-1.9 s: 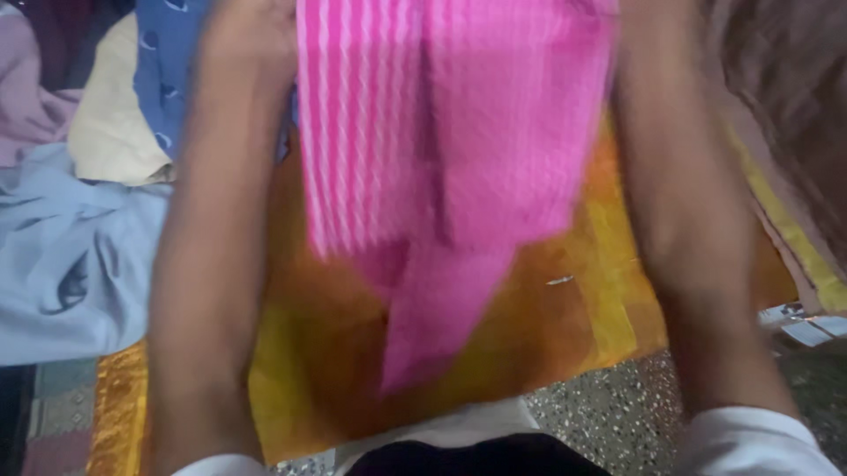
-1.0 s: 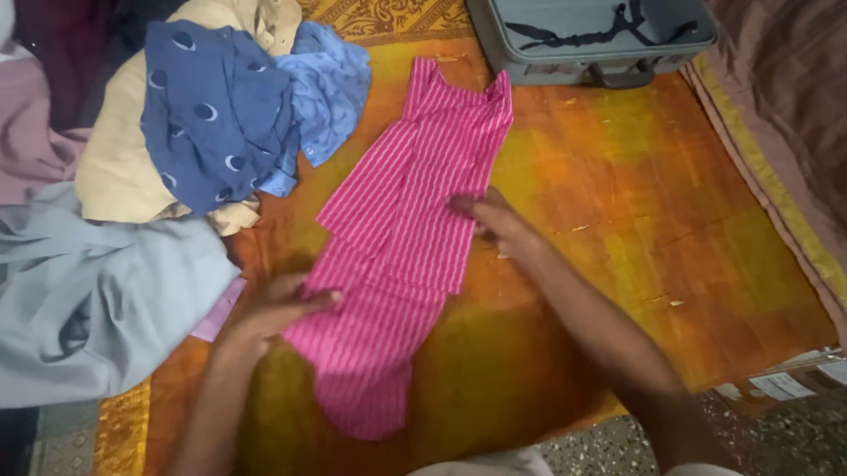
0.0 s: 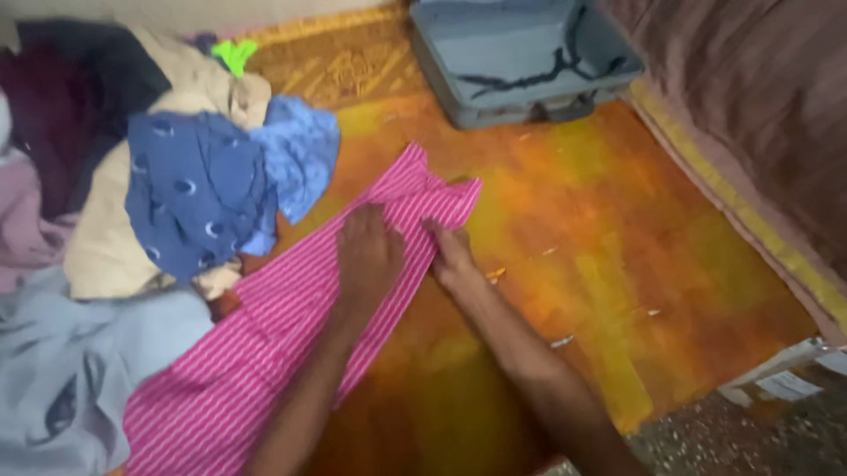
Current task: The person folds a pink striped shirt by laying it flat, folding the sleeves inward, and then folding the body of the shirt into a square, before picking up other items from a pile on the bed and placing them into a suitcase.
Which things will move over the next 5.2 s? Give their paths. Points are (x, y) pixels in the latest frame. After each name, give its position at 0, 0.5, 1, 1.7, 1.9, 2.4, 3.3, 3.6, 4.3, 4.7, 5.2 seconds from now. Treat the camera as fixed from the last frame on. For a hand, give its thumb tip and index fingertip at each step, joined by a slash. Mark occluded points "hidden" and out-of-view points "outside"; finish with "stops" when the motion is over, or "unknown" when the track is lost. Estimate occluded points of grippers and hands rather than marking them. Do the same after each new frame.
pink striped shirt: (311, 317) (358, 266) (424, 284) (421, 289) (421, 289) (423, 283) (427, 289) (429, 285) (436, 287) (421, 306) (418, 292)
left hand: (396, 235)/(380, 204) (431, 154)/(436, 148) (532, 191)/(539, 177) (303, 235)/(296, 222) (213, 313)/(203, 306) (250, 375)/(240, 384) (250, 370)/(214, 369) (321, 279)/(310, 271) (397, 219)/(386, 218) (399, 212)/(391, 198) (507, 300)/(526, 288)
right hand: (427, 222)/(424, 213) (461, 210)/(462, 189) (562, 262)/(565, 245) (553, 335)/(553, 325) (439, 367)/(436, 336) (419, 337)/(414, 328) (436, 368)/(430, 346) (438, 350)/(436, 335) (557, 284)/(558, 279) (761, 285)/(747, 295) (572, 236)/(580, 219)

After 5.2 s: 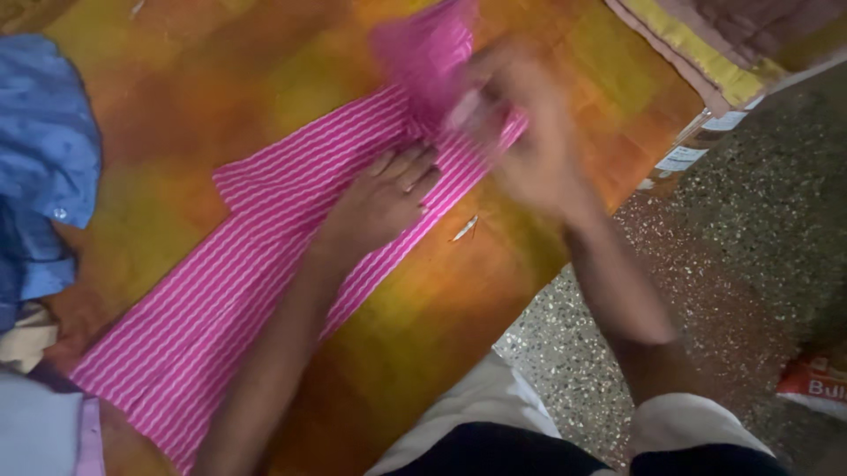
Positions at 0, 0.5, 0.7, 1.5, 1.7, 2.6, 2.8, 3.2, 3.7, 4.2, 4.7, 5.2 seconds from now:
pink striped shirt: (311, 238) (331, 228) (330, 235) (318, 231) (333, 235) (329, 240) (327, 233) (350, 206) (340, 226) (335, 236) stops
left hand: (416, 206)/(432, 185) (337, 279)/(344, 246) (339, 301)/(334, 279) (502, 296)/(516, 267) (429, 309)/(432, 284) (324, 340)/(323, 317) (279, 394)/(261, 366) (245, 403)/(225, 383) (181, 393)/(165, 406) (267, 311)/(243, 282) (322, 199)/(267, 162) (303, 166)/(310, 166)
right hand: (469, 120)/(472, 93) (496, 170)/(495, 142) (505, 161)/(501, 140) (481, 250)/(468, 212) (581, 209)/(587, 199) (493, 163)/(476, 138) (374, 190)/(356, 162) (378, 254)/(362, 223) (349, 188)/(340, 148) (265, 167)/(268, 156) (314, 133)/(306, 122) (457, 180)/(449, 152)

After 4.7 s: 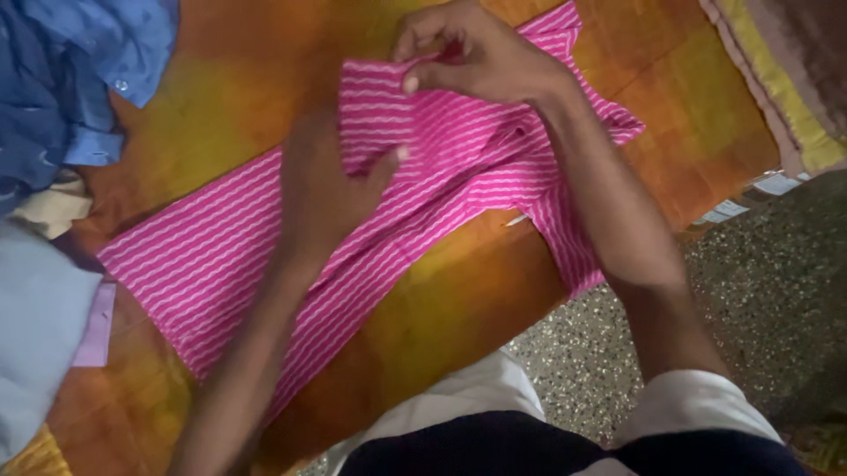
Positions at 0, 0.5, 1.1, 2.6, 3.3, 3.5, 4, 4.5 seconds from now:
pink striped shirt: (384, 192) (387, 190) (374, 195) (369, 201) (384, 194) (378, 196) (355, 208) (378, 211)
left hand: (399, 150)/(356, 99) (392, 111)/(395, 113) (336, 189)/(347, 207) (451, 261)/(455, 248) (395, 279)/(395, 246) (360, 324)/(358, 286) (224, 344)/(212, 327) (191, 316)/(177, 310)
right hand: (406, 82)/(400, 69) (519, 167)/(520, 137) (519, 161)/(526, 149) (523, 215)/(528, 186) (545, 202)/(541, 164) (526, 233)/(536, 188) (578, 238)/(600, 213) (645, 184)/(636, 182)

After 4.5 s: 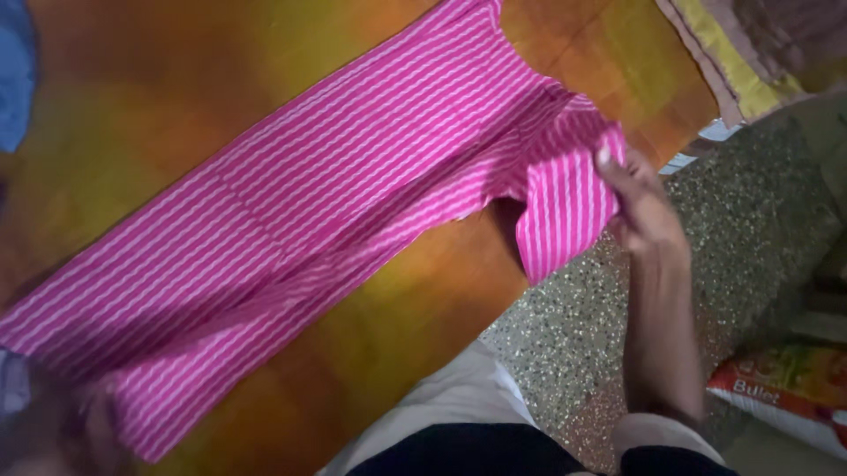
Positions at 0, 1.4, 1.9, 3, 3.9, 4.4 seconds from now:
pink striped shirt: (311, 218) (309, 211) (328, 201) (298, 197) (325, 178) (329, 198)
left hand: (115, 362)/(97, 359) (223, 415)/(202, 385) (248, 432)/(223, 380) (445, 205)/(462, 167) (443, 184)/(456, 145) (387, 143)/(402, 130)
right hand: (594, 155)/(584, 153) (458, 217)/(452, 204) (464, 234)/(451, 206) (578, 243)/(601, 216) (536, 275)/(545, 259) (442, 178)/(485, 116)

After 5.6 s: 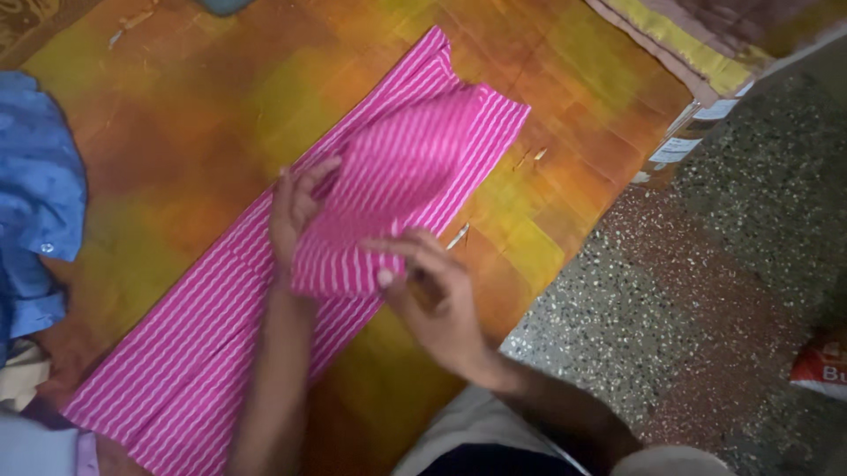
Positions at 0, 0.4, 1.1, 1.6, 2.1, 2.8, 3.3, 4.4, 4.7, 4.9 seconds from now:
pink striped shirt: (304, 258) (311, 260) (317, 257) (323, 260) (323, 259) (315, 257) (328, 248) (299, 286) (315, 273) (311, 274)
left hand: (287, 171)/(336, 167) (351, 221)/(340, 193) (336, 269)/(328, 238) (301, 282)/(290, 259) (300, 289)/(277, 261) (384, 321)/(368, 268) (366, 361)/(347, 302) (121, 452)/(104, 453) (139, 416)/(131, 421) (122, 425)/(115, 419)
right hand: (379, 277)/(368, 244) (391, 321)/(378, 283) (492, 132)/(481, 113) (503, 135)/(485, 128) (503, 128)/(498, 121) (411, 177)/(401, 127) (428, 176)/(416, 124) outside/(241, 459) outside outside

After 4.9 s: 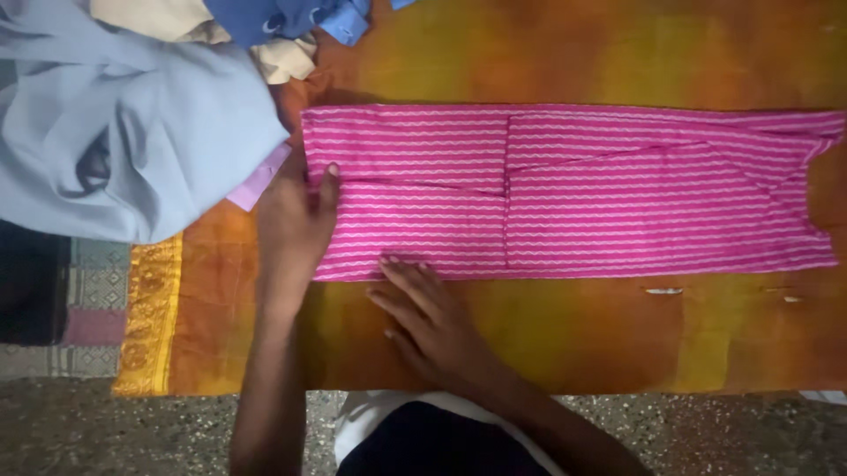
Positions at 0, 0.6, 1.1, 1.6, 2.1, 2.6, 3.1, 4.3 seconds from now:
pink striped shirt: (562, 192) (603, 199) (627, 194) (625, 193) (630, 195) (619, 196) (660, 193) (674, 194)
left hand: (333, 166)/(326, 156) (411, 153)/(400, 166) (457, 184)/(440, 168) (411, 151)/(416, 124) (476, 127)/(473, 118) (380, 116)/(384, 101) (597, 69)/(603, 48) (452, 156)/(456, 118)
right hand: (383, 330)/(371, 287) (473, 281)/(478, 243) (504, 267)/(515, 228) (472, 258)/(505, 206) (476, 244)/(521, 186) (423, 260)/(444, 224) (622, 243)/(678, 213) (571, 223)/(587, 173)

